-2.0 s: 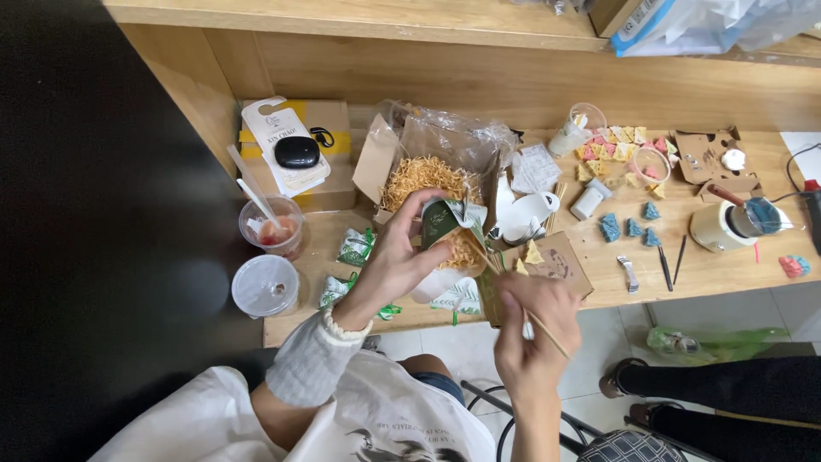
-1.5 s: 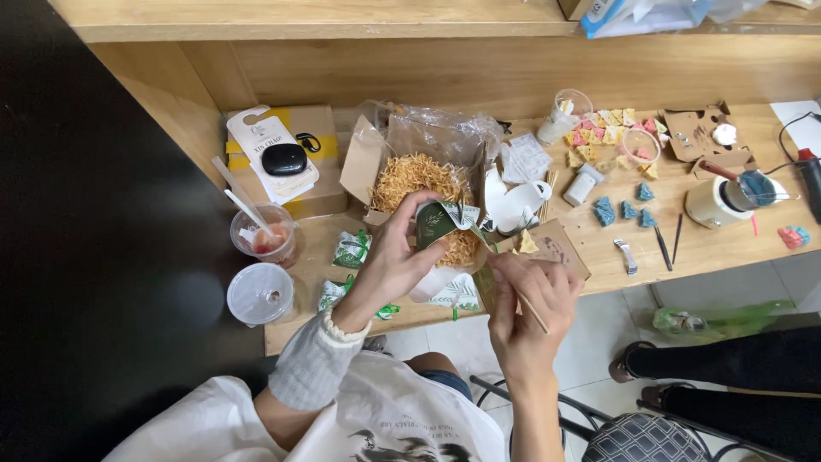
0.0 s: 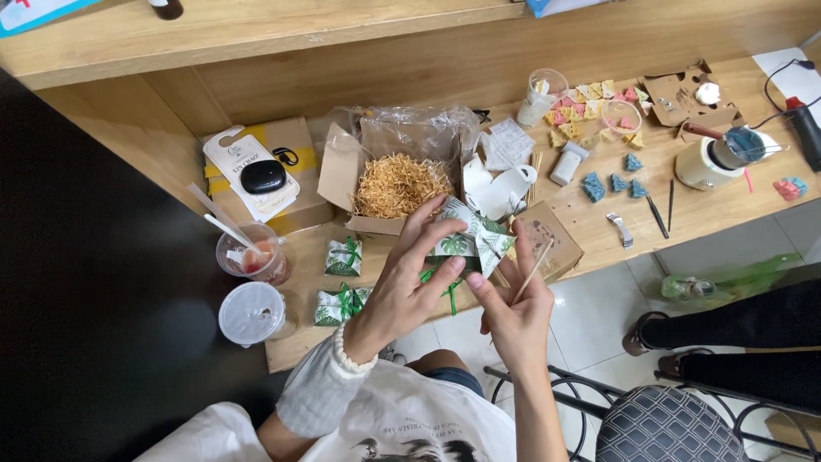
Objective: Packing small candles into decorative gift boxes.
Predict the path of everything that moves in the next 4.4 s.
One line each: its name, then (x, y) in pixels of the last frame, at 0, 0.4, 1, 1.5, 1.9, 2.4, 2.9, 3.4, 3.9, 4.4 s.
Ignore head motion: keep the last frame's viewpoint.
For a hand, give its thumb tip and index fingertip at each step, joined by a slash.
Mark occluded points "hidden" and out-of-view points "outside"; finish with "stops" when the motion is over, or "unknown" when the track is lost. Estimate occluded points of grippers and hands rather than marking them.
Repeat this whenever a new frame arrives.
leaf-patterned gift box: (470, 239) (459, 242) (454, 255) (550, 254) (556, 243) stops
thin wooden stick: (526, 281) (502, 273) (512, 277) (604, 247) (573, 235) (549, 226) (560, 223) stops
single green ribbon: hidden hidden hidden hidden hidden hidden (453, 254) (484, 213) (461, 225) (476, 242)
bundle of green ribbons: (446, 285) (446, 285) (446, 285) (446, 285) (446, 285) (439, 254) (442, 251) (462, 259) (433, 275) (448, 258)
left hand: (459, 261)/(464, 224) (443, 248)/(456, 232) (438, 248)/(447, 226) (434, 274)/(440, 263) (433, 278)/(431, 273) (452, 243)/(447, 261) (464, 255)/(467, 258) (480, 197)/(478, 197) (477, 214)/(480, 217) (483, 240)/(485, 236)
right hand: (470, 277)/(520, 223) (451, 275)/(495, 230) (464, 271)/(467, 268) (572, 249)/(572, 259) (588, 235)/(596, 238) (555, 239)/(555, 231) (606, 295)/(607, 291) (582, 301)/(583, 289) (455, 236)/(452, 231) (491, 219)/(480, 198)

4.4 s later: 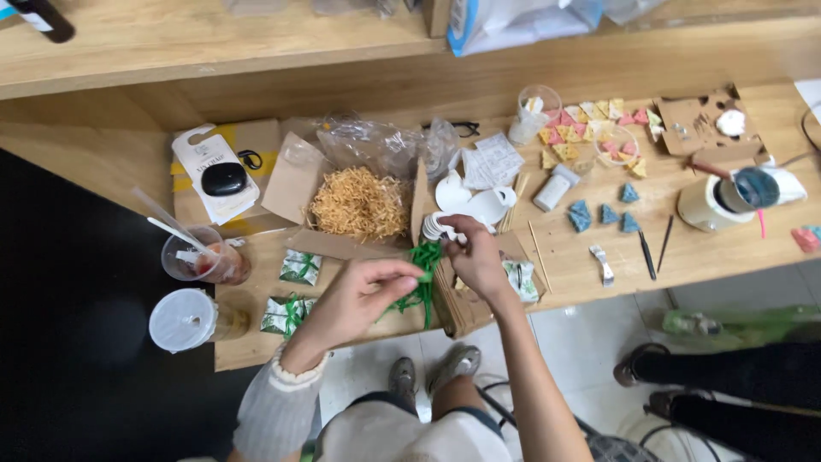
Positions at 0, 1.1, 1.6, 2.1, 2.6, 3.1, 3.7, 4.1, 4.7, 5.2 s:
leaf-patterned gift box: (520, 280) (520, 280) (520, 280) (524, 278) (528, 253) stops
single green ribbon: (425, 273) (511, 327) (525, 283) (526, 275) (514, 278) (504, 284) (523, 270) (533, 284) (532, 271) (522, 267)
left hand: (414, 279)/(422, 273) (516, 314)/(511, 303) (498, 277)/(498, 270) (508, 277)/(508, 267) (491, 278)/(486, 279) (468, 342)/(460, 342) (511, 268)/(502, 272) (508, 271)/(509, 275) (519, 289)/(523, 282) (504, 270)/(503, 271)
right hand: (455, 246)/(447, 223) (515, 323)/(495, 290) (546, 279)/(540, 280) (522, 276)/(517, 270) (541, 277)/(534, 270) (538, 306)/(538, 315) (542, 272)/(534, 278) (547, 279)/(533, 282) (539, 285)/(536, 276) (553, 274)/(548, 271)

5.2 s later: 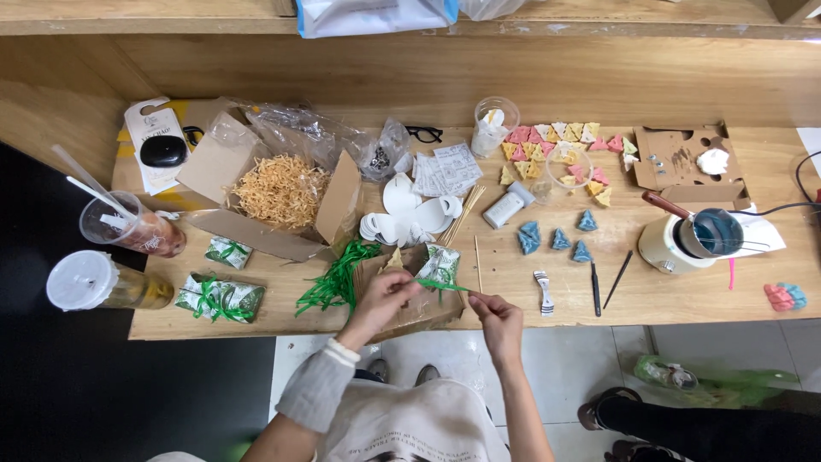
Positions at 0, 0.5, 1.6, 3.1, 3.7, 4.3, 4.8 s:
single green ribbon: (440, 285) (441, 284) (431, 299) (429, 291) (432, 284) (440, 289) (444, 290)
left hand: (417, 284)/(420, 286) (383, 302)/(369, 287) (428, 326)/(422, 324) (439, 296)/(437, 297) (435, 283)/(432, 287) (432, 293)/(426, 292) (434, 289)/(429, 286)
right hand: (472, 297)/(470, 293) (483, 305)/(489, 299) (451, 287)/(455, 288) (444, 292)/(442, 290) (446, 285)/(446, 287) (444, 292)/(437, 281) (444, 293)/(447, 290)

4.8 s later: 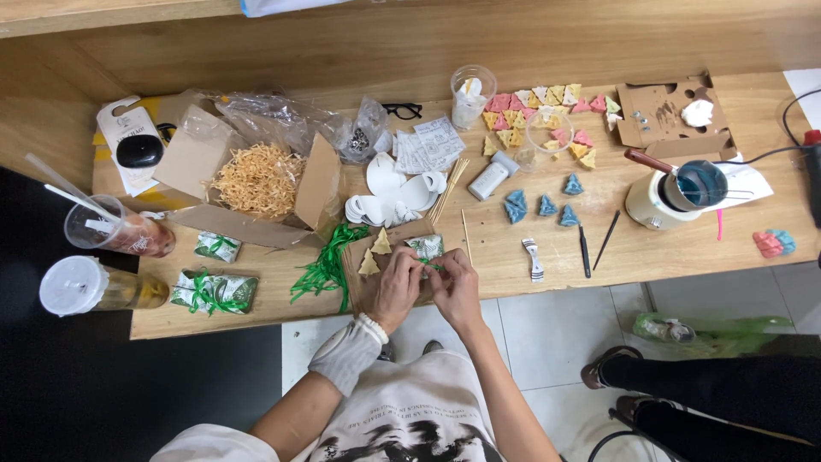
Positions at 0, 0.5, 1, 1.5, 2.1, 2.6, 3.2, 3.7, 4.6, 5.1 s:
single green ribbon: (430, 266) (428, 272) (429, 269) (415, 271) (411, 264) (422, 265) (425, 263) (417, 262) (418, 268) (424, 264)
left hand: (420, 266)/(415, 263) (416, 281)/(409, 274) (406, 279)/(400, 274) (410, 311)/(407, 304) (408, 279)/(394, 280) (420, 285)/(411, 293) (409, 267)/(397, 269) (409, 279)/(403, 279) (407, 295)/(393, 289) (408, 263)/(404, 261)
right hand: (430, 269)/(433, 266) (445, 266)/(444, 267) (464, 254)/(465, 259) (428, 282)/(430, 259) (419, 260)/(429, 257) (420, 259)/(431, 256) (456, 254)/(453, 250) (417, 264)/(427, 258) (429, 258)/(438, 249) (448, 253)/(446, 259)

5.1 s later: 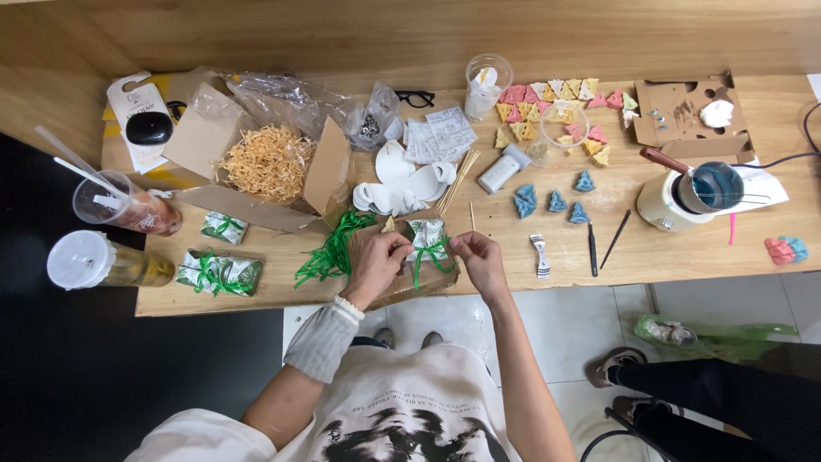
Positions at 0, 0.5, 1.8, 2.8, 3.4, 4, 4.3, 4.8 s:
leaf-patterned gift box: (427, 239) (427, 239) (248, 244) stops
single green ribbon: (428, 252) (429, 247) (254, 252) (241, 246) stops
flat brown cardboard box: (404, 259) (404, 259) (357, 264) (375, 263) (388, 258) stops
white unfolded petal-shaped gift box: (404, 182) (404, 182) (404, 182) (404, 182) (400, 179) (439, 213) (474, 232) (466, 223)
left hand: (413, 249)/(409, 248) (412, 248)/(407, 248) (234, 252)/(233, 245) (339, 215)/(343, 203) (397, 194)/(386, 194) (415, 268)/(403, 253) (368, 272)/(349, 240) (386, 218)/(377, 201)
right hand: (454, 241)/(451, 247) (460, 234)/(458, 241) (390, 283)/(384, 286) (420, 277)/(417, 287) (496, 242)/(492, 252) (457, 227)/(452, 228) (477, 251)/(470, 255) (480, 243)/(491, 243)

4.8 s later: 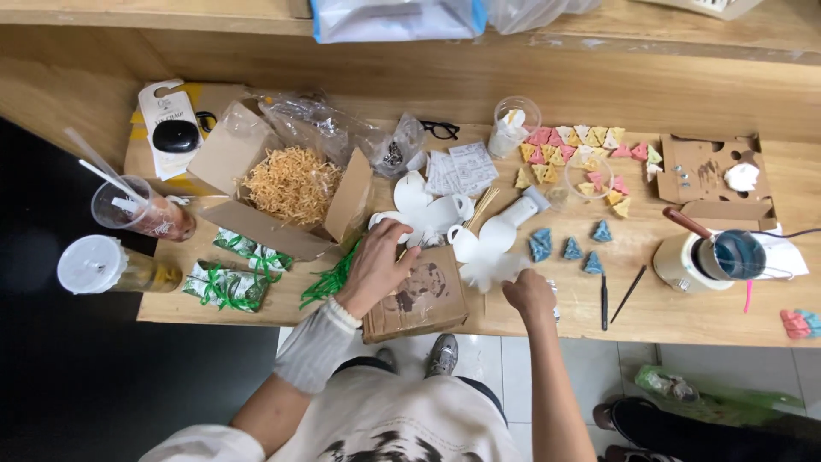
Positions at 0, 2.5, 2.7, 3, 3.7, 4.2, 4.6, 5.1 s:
flat brown cardboard box: (416, 295) (416, 312) stops
small clear bag with printed paper: hidden (385, 262) (363, 297) (364, 313) (405, 329) (391, 343) (366, 336) (342, 334)
left hand: (416, 251)/(408, 233) (369, 264)/(379, 255) (356, 315)/(360, 296) (362, 341)/(375, 328) (365, 324)/(349, 298) (370, 315)/(379, 314) (373, 330)/(349, 312) (317, 330)/(296, 298)

